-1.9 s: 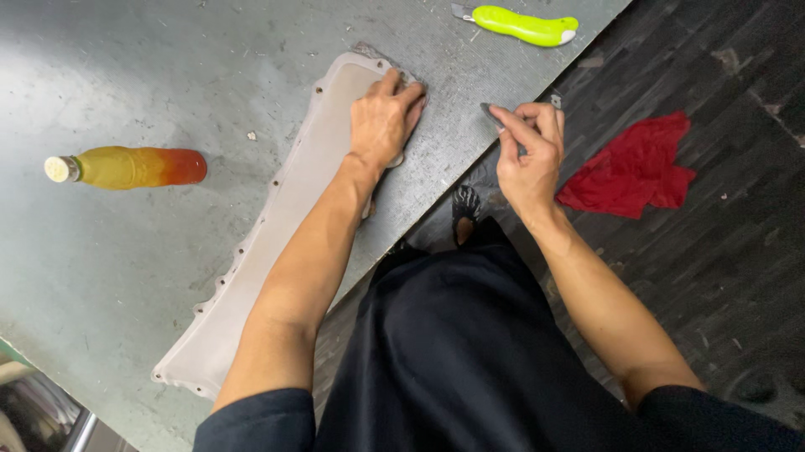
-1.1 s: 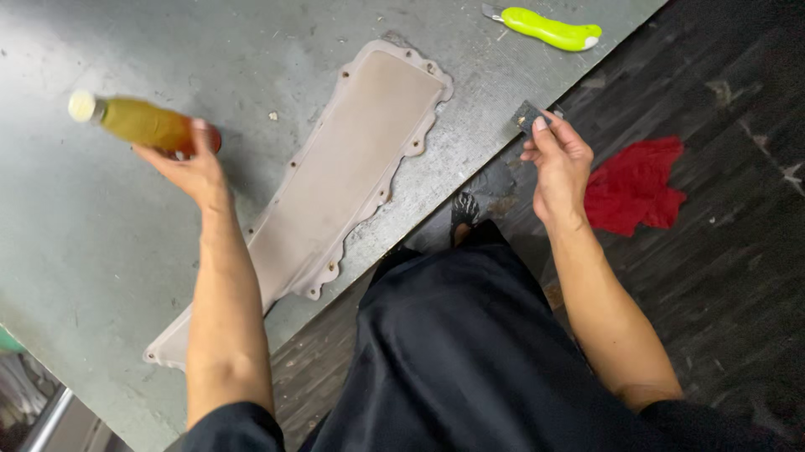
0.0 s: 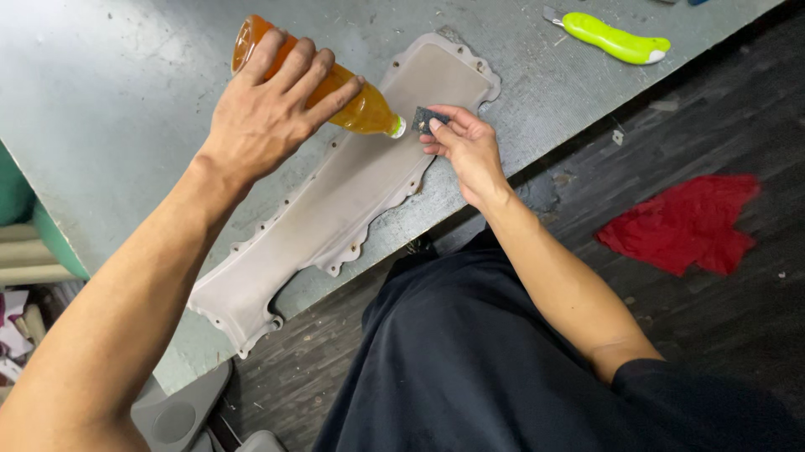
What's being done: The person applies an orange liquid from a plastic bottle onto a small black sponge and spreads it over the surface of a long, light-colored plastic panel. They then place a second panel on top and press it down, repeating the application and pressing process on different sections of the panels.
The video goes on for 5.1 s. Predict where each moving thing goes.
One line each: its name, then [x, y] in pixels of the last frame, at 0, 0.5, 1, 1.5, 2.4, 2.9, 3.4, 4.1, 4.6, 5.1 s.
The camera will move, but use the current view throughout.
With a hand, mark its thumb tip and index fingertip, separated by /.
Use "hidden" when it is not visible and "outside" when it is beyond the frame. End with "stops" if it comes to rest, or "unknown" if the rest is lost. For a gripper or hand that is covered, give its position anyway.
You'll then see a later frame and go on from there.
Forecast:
plastic bottle of orange liquid: [317, 80] [306, 82] [319, 82] [330, 81] [325, 92] [321, 95] [252, 126] stops
small black sponge applicator: [429, 121] [434, 125] [438, 129] [432, 128] [429, 124] [431, 125] [546, 143] [485, 173] [472, 164] [450, 166]
long beige covered panel: [333, 198] [333, 198] [333, 198] [333, 198] [333, 198] [333, 198] [333, 198] [333, 198] [345, 189] [345, 185]
left hand: [309, 100]/[354, 74] [300, 100]/[345, 76] [310, 95]/[354, 75] [304, 91]/[344, 71] [298, 98]/[335, 79] [305, 102]/[334, 76] [290, 130]/[240, 125] [432, 199]/[417, 182] [426, 163]/[425, 162] [431, 154]/[434, 157]
right hand: [432, 123]/[426, 111] [428, 129]/[429, 118] [454, 126]/[440, 119] [437, 133]/[427, 113] [437, 129]/[426, 111] [438, 128]/[426, 113] [552, 153]/[553, 131] [488, 179]/[487, 163] [472, 170]/[471, 154] [461, 170]/[448, 156]

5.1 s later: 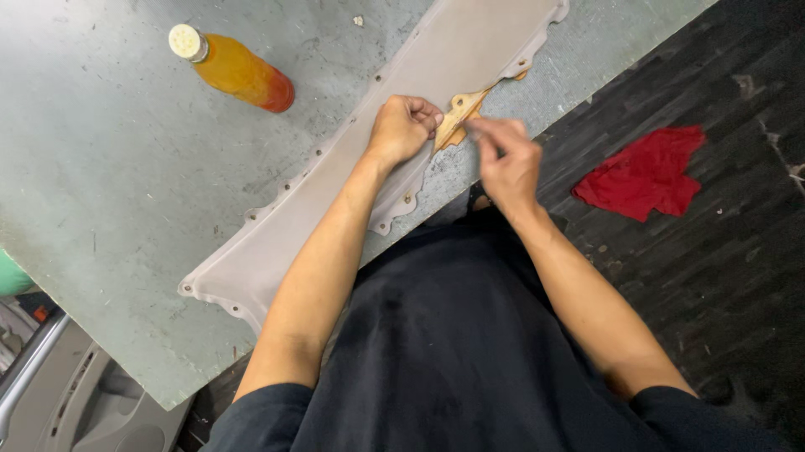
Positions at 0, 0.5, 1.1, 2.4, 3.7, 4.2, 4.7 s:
small black sponge applicator: [472, 128] [465, 125] [456, 120] [480, 121] stops
long beige covered panel: [360, 151] [354, 148] [353, 149] [394, 153] stops
right hand: [482, 133]/[472, 118] [470, 154]/[447, 143] [468, 135]/[457, 123] [494, 125]/[478, 116] [500, 127]/[485, 115] [486, 158]/[468, 141] [499, 140]/[481, 122]

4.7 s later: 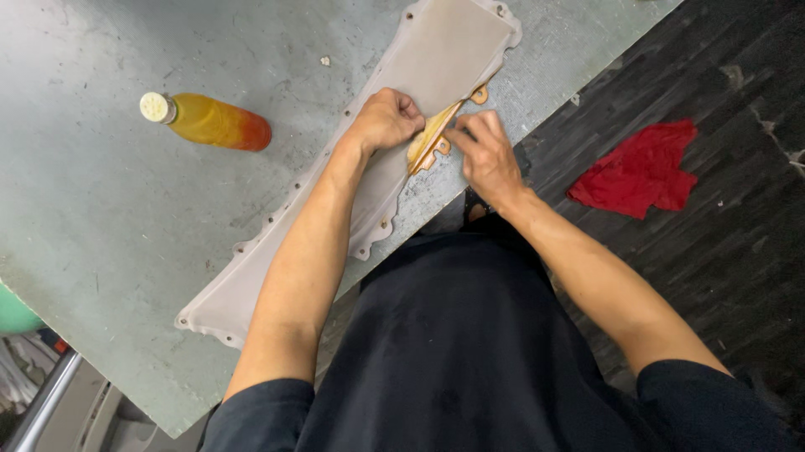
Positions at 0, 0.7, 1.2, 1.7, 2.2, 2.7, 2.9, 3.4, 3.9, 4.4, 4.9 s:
plastic bottle of orange liquid: [211, 122] [211, 122] [211, 122] [211, 122] [211, 122] [211, 122] [211, 122] [211, 122] [298, 80] [343, 58] [341, 51]
small black sponge applicator: [448, 131] [454, 115] [456, 128] [422, 137] [407, 155] [432, 158] [433, 164] [436, 157] [446, 136] [428, 120] [428, 117]
long beige covered panel: [371, 169] [372, 167] [371, 168] [362, 168] [369, 161] [319, 177] [327, 174] [337, 143] stops
left hand: [420, 125]/[414, 128] [423, 124]/[416, 126] [419, 123]/[413, 128] [413, 118]/[411, 121] [420, 104]/[418, 110] [387, 224]/[370, 208] [367, 205]/[360, 202] [271, 118]/[156, 116] [295, 104]/[339, 65] [362, 98]/[407, 64] [362, 98]/[411, 64]
right hand: [466, 148]/[445, 133] [469, 135]/[452, 119] [455, 132]/[454, 118] [437, 157]/[423, 140] [423, 170]/[403, 163] [439, 167]/[431, 153] [439, 171]/[434, 158] [442, 166]/[438, 150] [454, 140]/[447, 129] [438, 124]/[427, 112] [432, 122]/[421, 108]

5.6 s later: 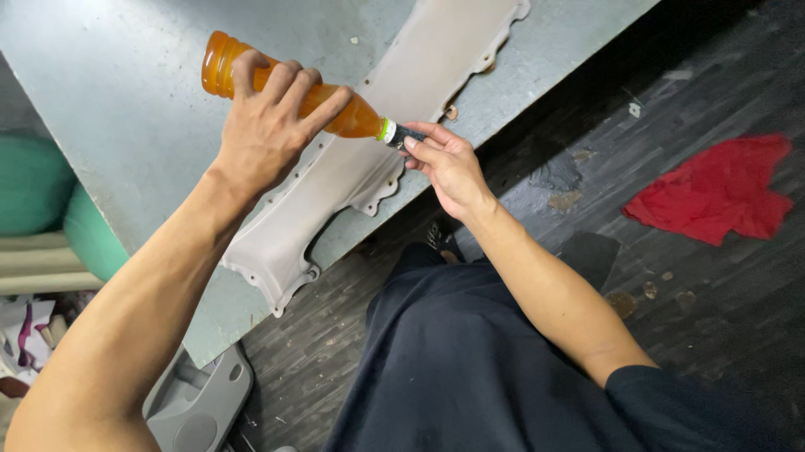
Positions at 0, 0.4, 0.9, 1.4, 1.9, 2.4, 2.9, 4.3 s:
plastic bottle of orange liquid: [298, 90] [292, 96] [298, 103] [238, 150] [247, 131] stops
small black sponge applicator: [407, 139] [404, 134] [405, 136] [438, 145] [452, 167] [457, 170] [442, 177] [425, 185]
long beige covered panel: [355, 153] [355, 153] [355, 153] [355, 153] [355, 153] [385, 153] [406, 141] [409, 143]
left hand: [311, 113]/[339, 88] [304, 115]/[331, 87] [293, 116]/[329, 88] [254, 153]/[205, 139] [275, 175]/[246, 174] [403, 179]/[400, 176] [416, 170]/[419, 168] [413, 176]/[417, 176]
right hand: [411, 140]/[404, 126] [409, 139]/[400, 125] [405, 138]/[398, 123] [447, 153]/[443, 134] [460, 174]/[457, 161] [462, 177]/[461, 162] [441, 184]/[440, 173] [431, 195]/[420, 183]

